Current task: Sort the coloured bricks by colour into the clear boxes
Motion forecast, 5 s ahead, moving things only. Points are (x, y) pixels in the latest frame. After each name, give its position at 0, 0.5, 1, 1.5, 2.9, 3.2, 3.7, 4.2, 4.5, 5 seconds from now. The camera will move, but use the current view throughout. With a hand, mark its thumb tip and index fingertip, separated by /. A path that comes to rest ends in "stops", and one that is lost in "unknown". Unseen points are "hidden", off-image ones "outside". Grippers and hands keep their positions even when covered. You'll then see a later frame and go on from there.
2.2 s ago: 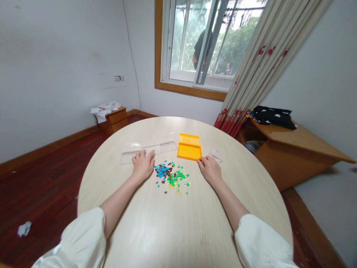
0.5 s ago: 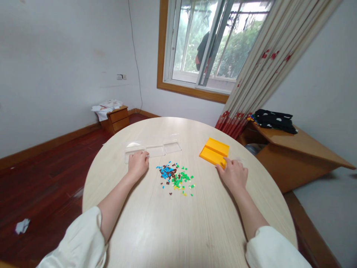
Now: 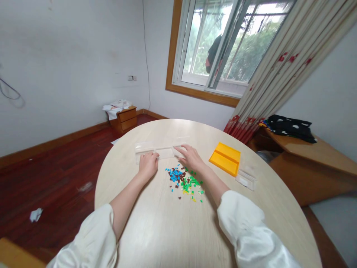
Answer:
clear hinged plastic box: (144, 152) (157, 154) (159, 155) stops
clear hinged plastic box: (181, 147) (199, 154) (202, 159) stops
left hand: (156, 159)/(159, 157) (166, 162)/(170, 159) (178, 173)/(178, 166) (188, 181)/(192, 175) (193, 173)/(188, 165) (186, 166)/(190, 166) (182, 166)/(185, 165) (191, 172)/(191, 169) (188, 169)/(189, 170) (175, 183)/(173, 172)
right hand: (180, 158)/(176, 148) (186, 160)/(182, 159) (190, 181)/(192, 170) (186, 184)/(181, 178) (180, 177)/(176, 168) (186, 170)/(180, 168) (184, 186)/(186, 170) (183, 184)/(179, 170) (187, 178)/(183, 169) (206, 199)/(205, 183)

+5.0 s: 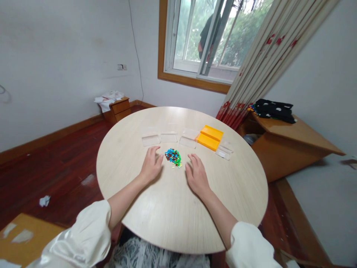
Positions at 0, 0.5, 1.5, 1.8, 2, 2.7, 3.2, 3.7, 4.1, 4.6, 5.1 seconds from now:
left hand: (162, 154)/(161, 147) (165, 175)/(154, 157) unknown
right hand: (187, 165)/(187, 154) (186, 175)/(197, 159) (185, 176)/(195, 163) (185, 176)/(195, 164) unknown

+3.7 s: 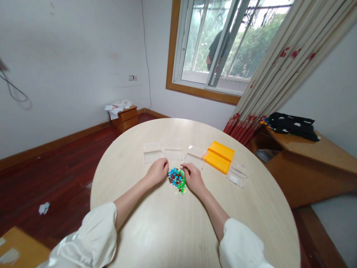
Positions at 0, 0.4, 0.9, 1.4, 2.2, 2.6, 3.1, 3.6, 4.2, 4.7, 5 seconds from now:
clear hinged plastic box: (153, 153) (153, 153) (153, 153) (155, 152) (163, 150) stops
left hand: (167, 165)/(169, 168) (170, 169)/(176, 168) (168, 163)/(171, 163) (167, 163)/(168, 156) (171, 161)/(174, 161) (179, 169)/(182, 168) (171, 157)/(168, 159) (164, 155)/(168, 154) (161, 156)/(164, 153) (180, 170)/(181, 171) (171, 162)/(172, 163)
right hand: (186, 167)/(179, 165) (184, 171)/(175, 168) (185, 170)/(176, 168) (184, 169)/(178, 168) (185, 167)/(182, 167) (182, 169)/(180, 171) (184, 172)/(179, 172) (181, 173)/(179, 174) (182, 170)/(180, 171) stops

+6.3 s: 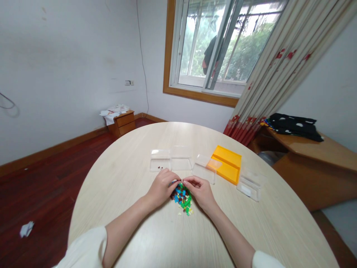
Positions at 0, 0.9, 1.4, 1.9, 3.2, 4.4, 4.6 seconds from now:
left hand: (178, 179)/(180, 181) (174, 177)/(176, 177) (181, 185)/(183, 186) (161, 167)/(163, 165) (175, 187)/(178, 188) (176, 183)/(179, 184) (178, 183)/(180, 183)
right hand: (182, 183)/(181, 183) (184, 187)/(182, 190) (181, 183)/(182, 183) (182, 190)/(174, 188) (185, 181)/(184, 184) stops

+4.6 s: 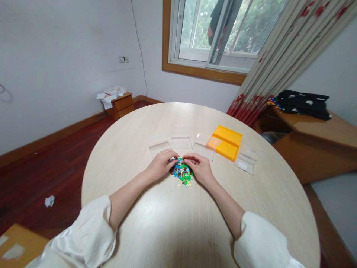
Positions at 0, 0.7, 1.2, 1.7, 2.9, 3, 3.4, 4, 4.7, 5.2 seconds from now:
left hand: (177, 159)/(179, 160) (180, 163)/(183, 162) (164, 148)/(167, 149) (172, 160)/(174, 163) (163, 149)/(164, 150) (164, 150)/(165, 150) (172, 160)/(173, 162) (179, 165)/(179, 165) (161, 149)/(162, 149) (171, 158)/(174, 157)
right hand: (183, 160)/(183, 159) (182, 161)/(186, 161) (182, 164)/(178, 164) (179, 167)/(177, 168) (174, 172)/(171, 168) (173, 174)/(170, 168) (175, 169)/(171, 169) (178, 163)/(176, 166) (173, 173)/(167, 172) (177, 167)/(170, 165)

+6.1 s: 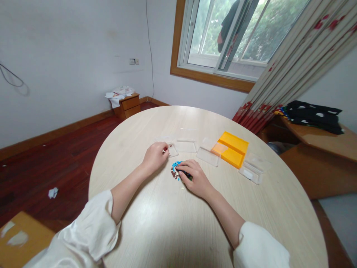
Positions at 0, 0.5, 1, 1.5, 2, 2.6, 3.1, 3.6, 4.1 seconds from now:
left hand: (168, 151)/(169, 152) (173, 158)/(174, 160) (176, 165)/(176, 168) (173, 165)/(175, 168) (174, 165)/(175, 169) (183, 170)/(178, 172) (166, 150)/(163, 156) (178, 167)/(179, 167) (174, 157)/(173, 159)
right hand: (180, 172)/(175, 169) (179, 173)/(176, 171) (181, 173)/(176, 171) (180, 174)/(175, 171) (179, 174)/(176, 175) (182, 168)/(178, 168) (183, 175)/(182, 177) (182, 169)/(182, 171) (181, 168)/(179, 169)

